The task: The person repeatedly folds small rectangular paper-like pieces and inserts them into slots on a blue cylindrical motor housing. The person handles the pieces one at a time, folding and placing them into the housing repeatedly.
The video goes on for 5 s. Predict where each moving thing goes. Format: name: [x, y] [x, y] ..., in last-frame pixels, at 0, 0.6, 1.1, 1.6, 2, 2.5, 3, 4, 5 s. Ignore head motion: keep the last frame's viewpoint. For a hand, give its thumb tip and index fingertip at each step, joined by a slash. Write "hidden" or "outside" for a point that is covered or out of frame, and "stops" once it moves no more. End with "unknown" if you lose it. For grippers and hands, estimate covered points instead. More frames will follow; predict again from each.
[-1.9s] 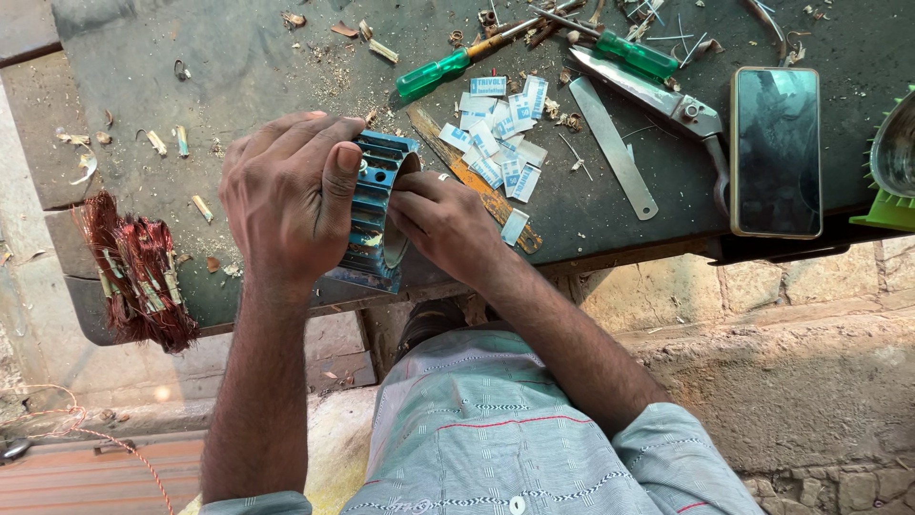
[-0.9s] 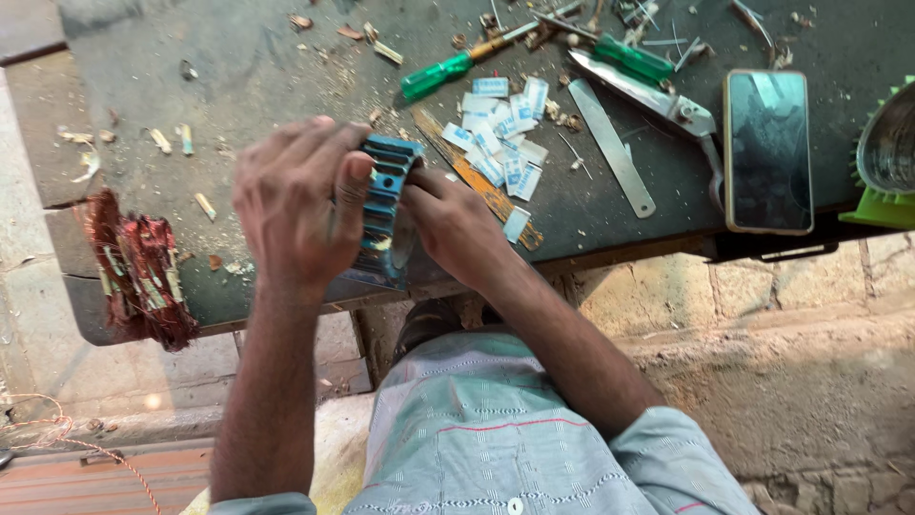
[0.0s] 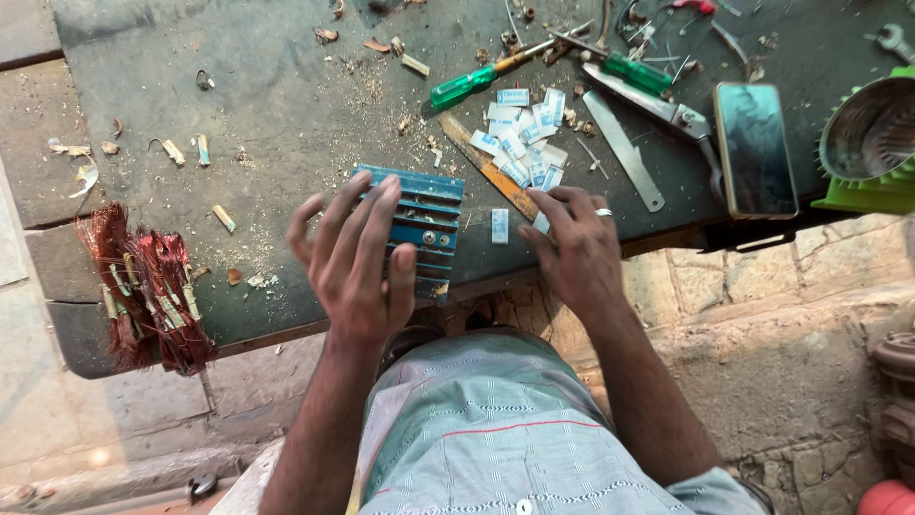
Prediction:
blue finned motor housing: [405, 235] [397, 229] [397, 229] [397, 229] [397, 229] [397, 229] [412, 205] [416, 193] [414, 192]
small white and blue paper piece: [540, 223] [542, 241] [556, 303] [545, 308] [555, 330] [561, 287] [496, 201] hidden hidden
left hand: [403, 241]/[393, 191] [508, 298]/[504, 286] [534, 302]/[531, 296] [524, 310]/[526, 309] [544, 335]/[536, 322] [484, 341]/[425, 289] [452, 174]/[425, 136] [477, 103]/[440, 98] [485, 101]/[443, 93]
right hand: [521, 231]/[534, 196] [546, 238]/[552, 232] [564, 324]/[568, 305] [548, 325]/[538, 297] [561, 335]/[551, 316] [570, 304]/[562, 283] [489, 221]/[491, 201] [448, 186]/[451, 178] [445, 193]/[449, 183]

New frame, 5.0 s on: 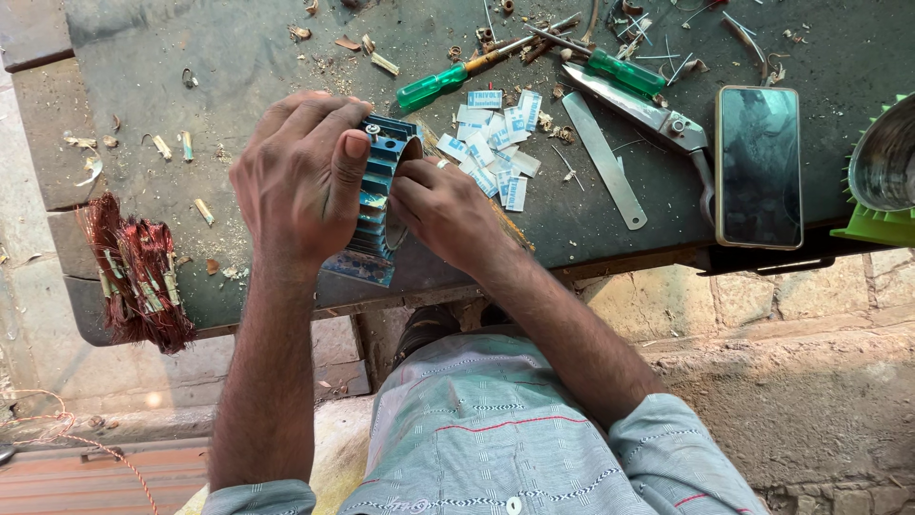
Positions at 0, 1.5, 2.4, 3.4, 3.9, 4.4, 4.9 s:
blue finned motor housing: [366, 197] [364, 201] [390, 250] [403, 251] [392, 250] [379, 258] [315, 261]
left hand: [362, 131]/[362, 107] [362, 147]/[357, 113] [312, 231]/[315, 213] [393, 232]/[392, 219] [379, 233]/[379, 214] [378, 234]/[379, 221] [237, 273]/[241, 263]
right hand: [390, 203]/[393, 193] [398, 198]/[395, 183] [467, 273]/[471, 277] [509, 297]/[508, 261] [509, 300]/[512, 259] [488, 299]/[488, 275] [509, 216]/[508, 173]

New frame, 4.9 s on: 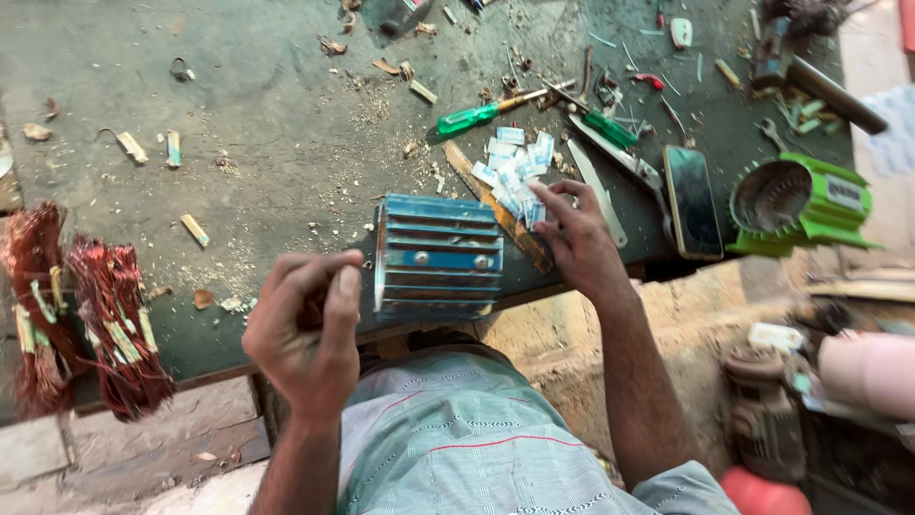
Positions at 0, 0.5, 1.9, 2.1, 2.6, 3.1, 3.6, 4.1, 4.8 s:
blue finned motor housing: [437, 257] [437, 257] [437, 257] [437, 257] [437, 257] [437, 257] [427, 203] [435, 187] [439, 189]
small white and blue paper piece: [536, 215] [544, 262] [554, 313] [536, 313] [565, 321] [556, 293] [468, 201] hidden hidden
left hand: [347, 271]/[353, 259] [594, 314]/[572, 271] [552, 319]/[547, 311] [528, 318]/[532, 323] [571, 328]/[568, 318] [480, 289]/[437, 250] [446, 127]/[403, 140] [460, 102]/[410, 124] [466, 101]/[417, 122]
right hand: [537, 225]/[535, 189] [554, 253]/[553, 230] [564, 319]/[559, 303] [553, 335]/[549, 309] [573, 335]/[563, 314] [568, 309]/[562, 287] [470, 216]/[469, 190] [436, 189]/[440, 177] [429, 195]/[436, 184]

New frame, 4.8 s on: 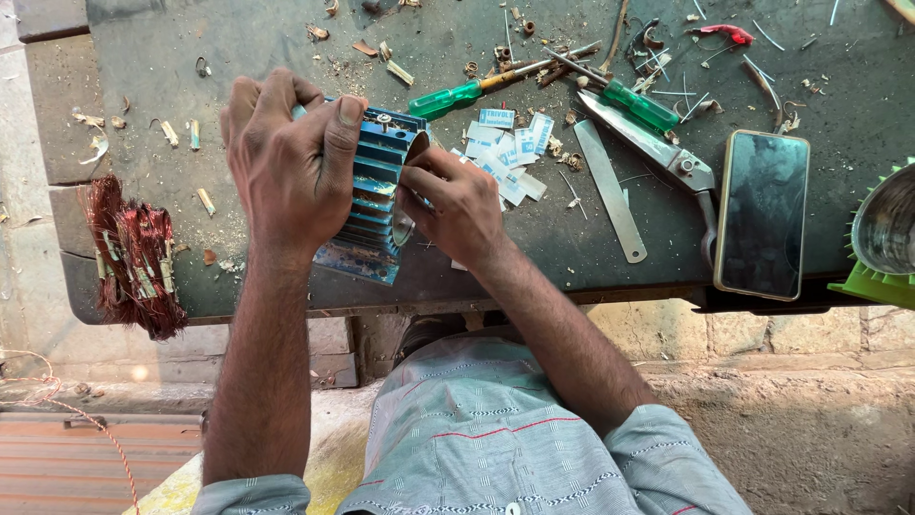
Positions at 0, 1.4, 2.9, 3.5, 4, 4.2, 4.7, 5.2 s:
blue finned motor housing: [366, 192] [366, 189] [367, 190] [360, 193] [392, 236] [410, 241] [432, 238] [436, 234]
left hand: [356, 108]/[350, 122] [354, 109]/[339, 130] [348, 114]/[339, 128] [347, 138]/[335, 126] [277, 259]/[279, 229] [293, 213]/[301, 206] [378, 211]/[382, 197] [384, 214]/[382, 198]
right hand: [395, 189]/[400, 179] [403, 191]/[399, 175] [412, 192]/[403, 172] [421, 203]/[410, 192] [469, 283]/[469, 279] [495, 295]/[506, 273] [489, 296]/[503, 246] [507, 293]/[500, 252]

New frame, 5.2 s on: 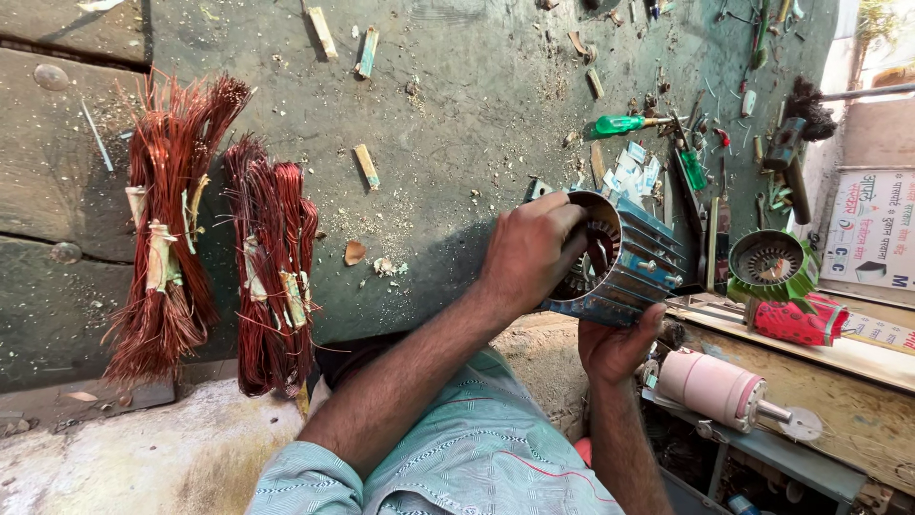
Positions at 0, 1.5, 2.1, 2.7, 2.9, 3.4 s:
blue finned motor housing: [615, 259] [598, 280] [666, 324] stops
small white and blue paper piece: hidden hidden [759, 422] [721, 380] [713, 379] [699, 382]
left hand: [584, 236]/[578, 220] [577, 242]/[576, 225] [829, 458]/[870, 413] [723, 391]/[718, 379] [715, 383]/[708, 379] [719, 400]/[713, 383]
right hand: [666, 307]/[638, 275] [640, 330]/[620, 270] [708, 404]/[704, 381] [702, 389]/[730, 366] [696, 389]/[724, 369] [669, 381]/[696, 363]

